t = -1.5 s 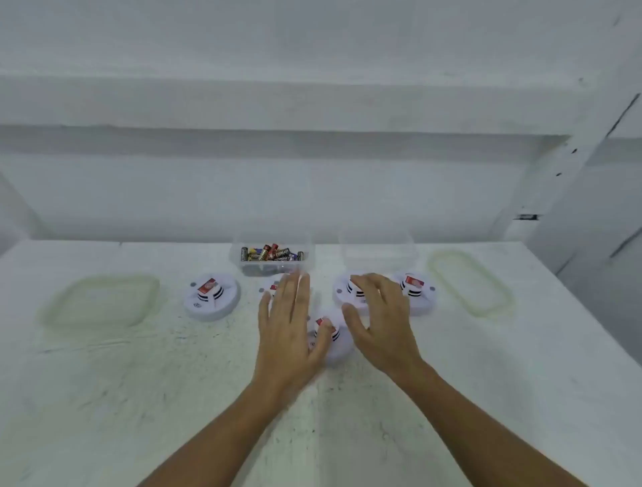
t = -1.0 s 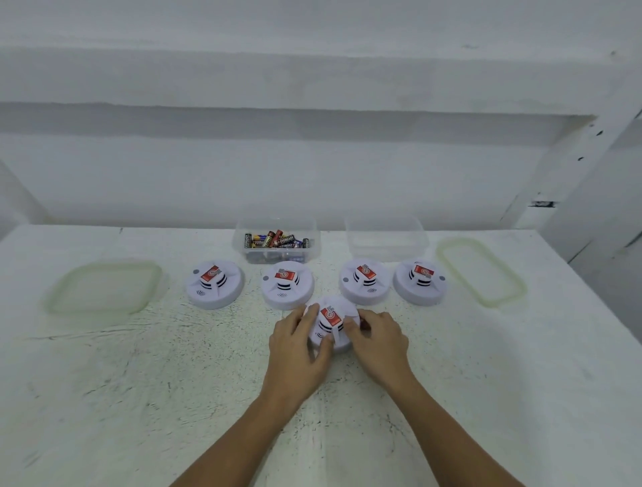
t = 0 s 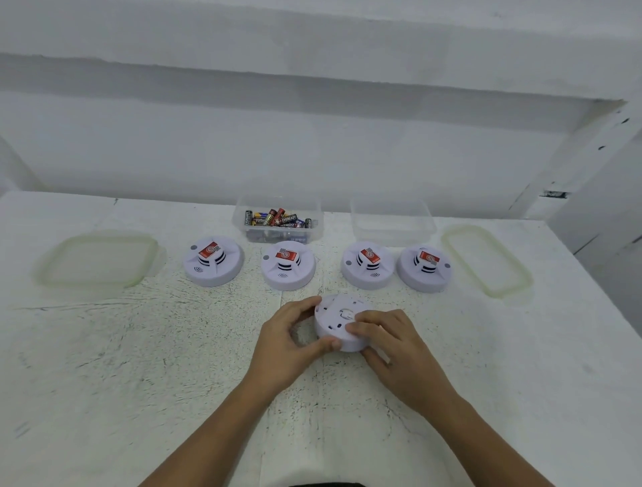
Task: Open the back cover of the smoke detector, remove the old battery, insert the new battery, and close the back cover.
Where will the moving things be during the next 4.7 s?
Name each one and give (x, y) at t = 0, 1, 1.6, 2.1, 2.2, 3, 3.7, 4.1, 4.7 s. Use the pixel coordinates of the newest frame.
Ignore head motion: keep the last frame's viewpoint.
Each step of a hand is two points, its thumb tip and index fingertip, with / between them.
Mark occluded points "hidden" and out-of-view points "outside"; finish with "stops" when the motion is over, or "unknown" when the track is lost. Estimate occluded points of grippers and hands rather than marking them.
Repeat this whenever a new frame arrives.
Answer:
white round smoke detector: (343, 322) (343, 325) (345, 324) (353, 322) stops
white plastic back cover plate: (344, 315) (344, 320) (345, 318) (353, 316) stops
left hand: (344, 346)/(324, 299) (365, 368)/(345, 295) (355, 360)/(342, 289) (368, 363)/(352, 291) (375, 368)/(354, 291) (370, 353)/(358, 300) (365, 356)/(359, 300) (365, 357)/(357, 299) (369, 352)/(355, 302)
right hand: (365, 344)/(352, 324) (353, 334)/(341, 305) (359, 328)/(331, 293) (361, 338)/(337, 293) (364, 336)/(339, 295) (378, 348)/(340, 299) (378, 346)/(333, 302) (380, 344)/(331, 302) (360, 331)/(343, 299)

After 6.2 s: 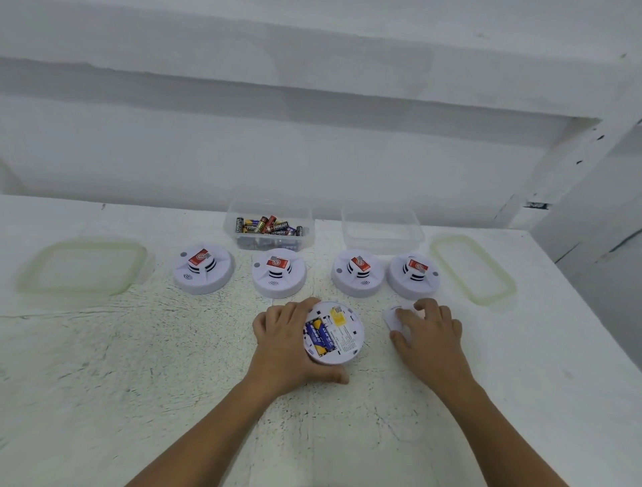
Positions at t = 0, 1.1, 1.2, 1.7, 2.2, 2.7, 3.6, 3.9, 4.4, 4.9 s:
blue and yellow battery: (324, 334) (321, 324) (327, 318) (366, 218) (352, 232) stops
blue and yellow battery: (315, 339) (315, 339) (315, 339) (315, 339) (315, 339) (315, 339) (316, 339) (316, 334) (320, 339) (353, 259)
left hand: (353, 379)/(319, 298) (340, 374)/(322, 299) (339, 374)/(320, 297) (343, 374)/(324, 300) (342, 374)/(325, 301) (342, 373)/(322, 298) (330, 371)/(321, 296) (333, 374)/(321, 298) stops
right hand: (398, 340)/(402, 321) (318, 327)/(325, 322) (324, 320)/(330, 313) (361, 214)/(370, 208) (351, 229)/(358, 224) (373, 223)/(372, 225) (330, 345)/(325, 348) (348, 364)/(338, 351) (328, 348)/(328, 344) (363, 269)/(359, 256)

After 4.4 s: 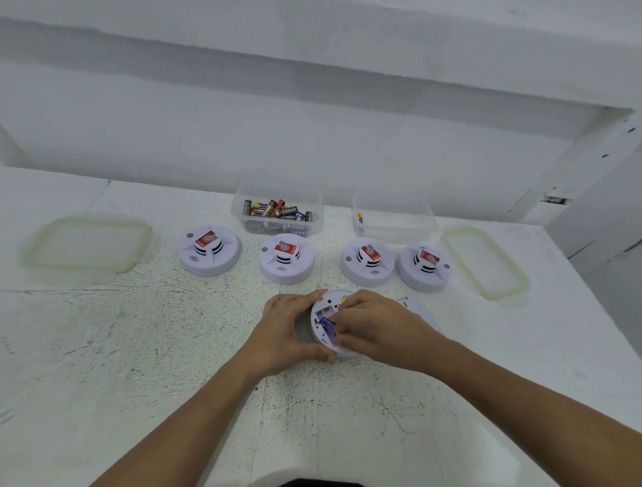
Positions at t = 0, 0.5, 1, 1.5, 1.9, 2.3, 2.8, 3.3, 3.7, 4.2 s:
white round smoke detector: (337, 323) (344, 320) (344, 320) (344, 319) (337, 317) (273, 315) (237, 308) stops
blue and yellow battery: (329, 327) (366, 248) (371, 214) (368, 220) (366, 218) hidden hidden hidden hidden hidden
black Eveready battery: hidden hidden hidden hidden hidden hidden (278, 204) (272, 192) (225, 300) (222, 318)
left hand: (342, 363)/(331, 288) (344, 361)/(333, 288) (345, 362)/(334, 289) (346, 360)/(336, 288) (339, 358)/(329, 287) (273, 353)/(266, 289) (240, 345)/(228, 280) (238, 345)/(224, 282) (235, 346)/(230, 277) (234, 344)/(229, 279)
right hand: (337, 337)/(336, 332) (375, 258)/(372, 245) (379, 214)/(379, 212) (377, 218)/(377, 223) (386, 205)/(390, 215) (348, 200)/(343, 209) (289, 205)/(273, 208) (270, 183)/(279, 178) (226, 295)/(237, 290) (228, 329)/(221, 314)

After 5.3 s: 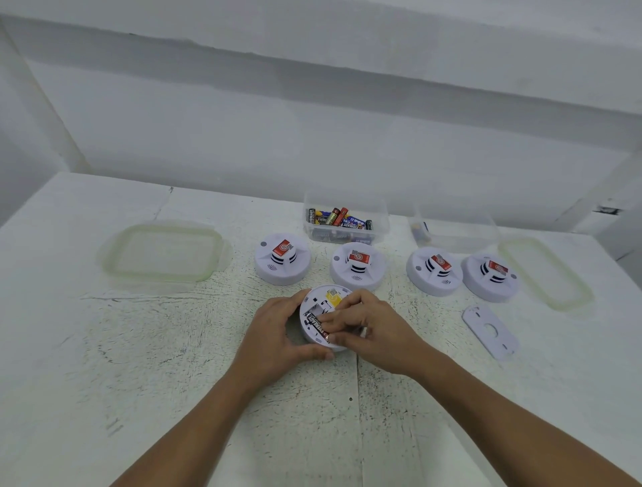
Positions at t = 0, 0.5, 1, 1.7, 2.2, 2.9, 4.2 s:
black Eveready battery: hidden hidden hidden hidden (360, 220) (324, 307) (324, 318)
right hand: (329, 337)/(319, 326) (333, 337)/(317, 322) (337, 224)/(334, 230) (333, 214)/(338, 216) (364, 212)/(349, 199) (323, 301)/(321, 292) (318, 311)/(321, 305)

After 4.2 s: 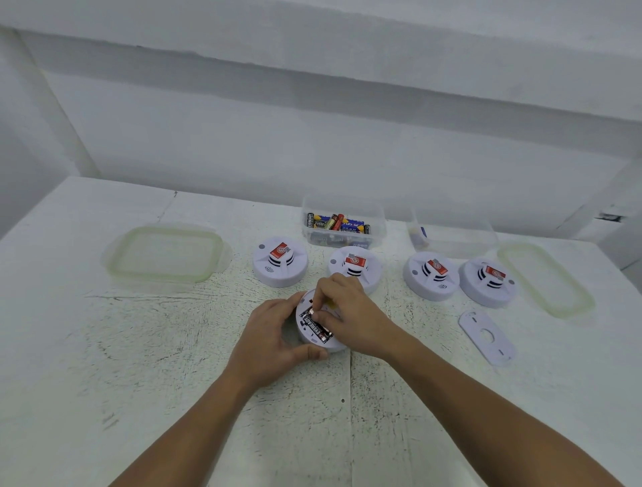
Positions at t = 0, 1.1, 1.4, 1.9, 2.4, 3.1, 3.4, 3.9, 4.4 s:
white round smoke detector: (323, 321) (350, 331) (404, 346) (440, 350) stops
white plastic back cover plate: (487, 337) (487, 337) (489, 328) (490, 334) (445, 345) (437, 348) (437, 347) (433, 347) (440, 347)
black Eveready battery: (321, 321) (394, 341) (394, 341) (394, 341) hidden hidden hidden hidden hidden
left hand: (335, 355)/(317, 291) (354, 369)/(332, 296) (415, 388)/(391, 314) (439, 382)/(422, 308) (436, 387)/(428, 315) (436, 385)/(422, 310) (438, 386)/(430, 315) (442, 391)/(428, 314) (455, 397)/(426, 305)
right hand: (312, 312)/(315, 307) (376, 324)/(371, 320) (468, 324)/(470, 322) (487, 347)/(495, 348) (457, 362)/(448, 350) (451, 357)/(418, 332) (446, 363)/(412, 340) (441, 360)/(410, 341) (445, 361)/(415, 335)

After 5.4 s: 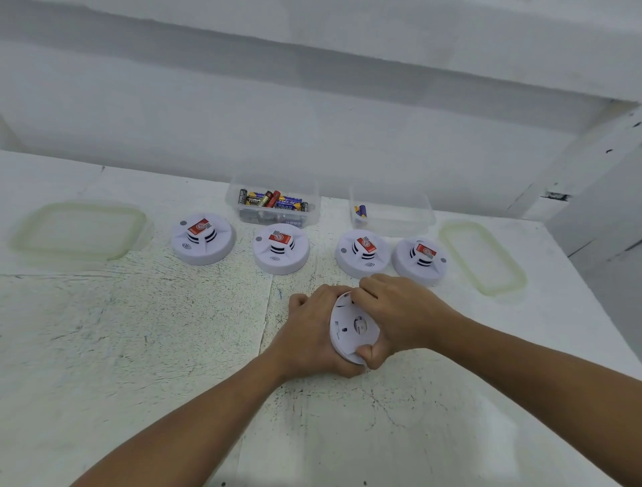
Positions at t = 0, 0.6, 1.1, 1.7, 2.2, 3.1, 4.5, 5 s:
white round smoke detector: (355, 327) (356, 328) (355, 322) (365, 300) (352, 296) stops
left hand: (366, 363)/(356, 297) (366, 357)/(356, 296) (367, 360)/(357, 295) (342, 274)/(348, 313) (338, 313)/(337, 299) (333, 311)/(326, 274) (332, 311)/(323, 268) (337, 313)/(328, 269)
right hand: (357, 360)/(367, 312) (357, 362)/(372, 317) (356, 337)/(362, 303) (383, 308)/(372, 302) (376, 296)/(360, 287) (374, 303)/(363, 291) (354, 327)/(374, 275) (356, 324)/(374, 277)

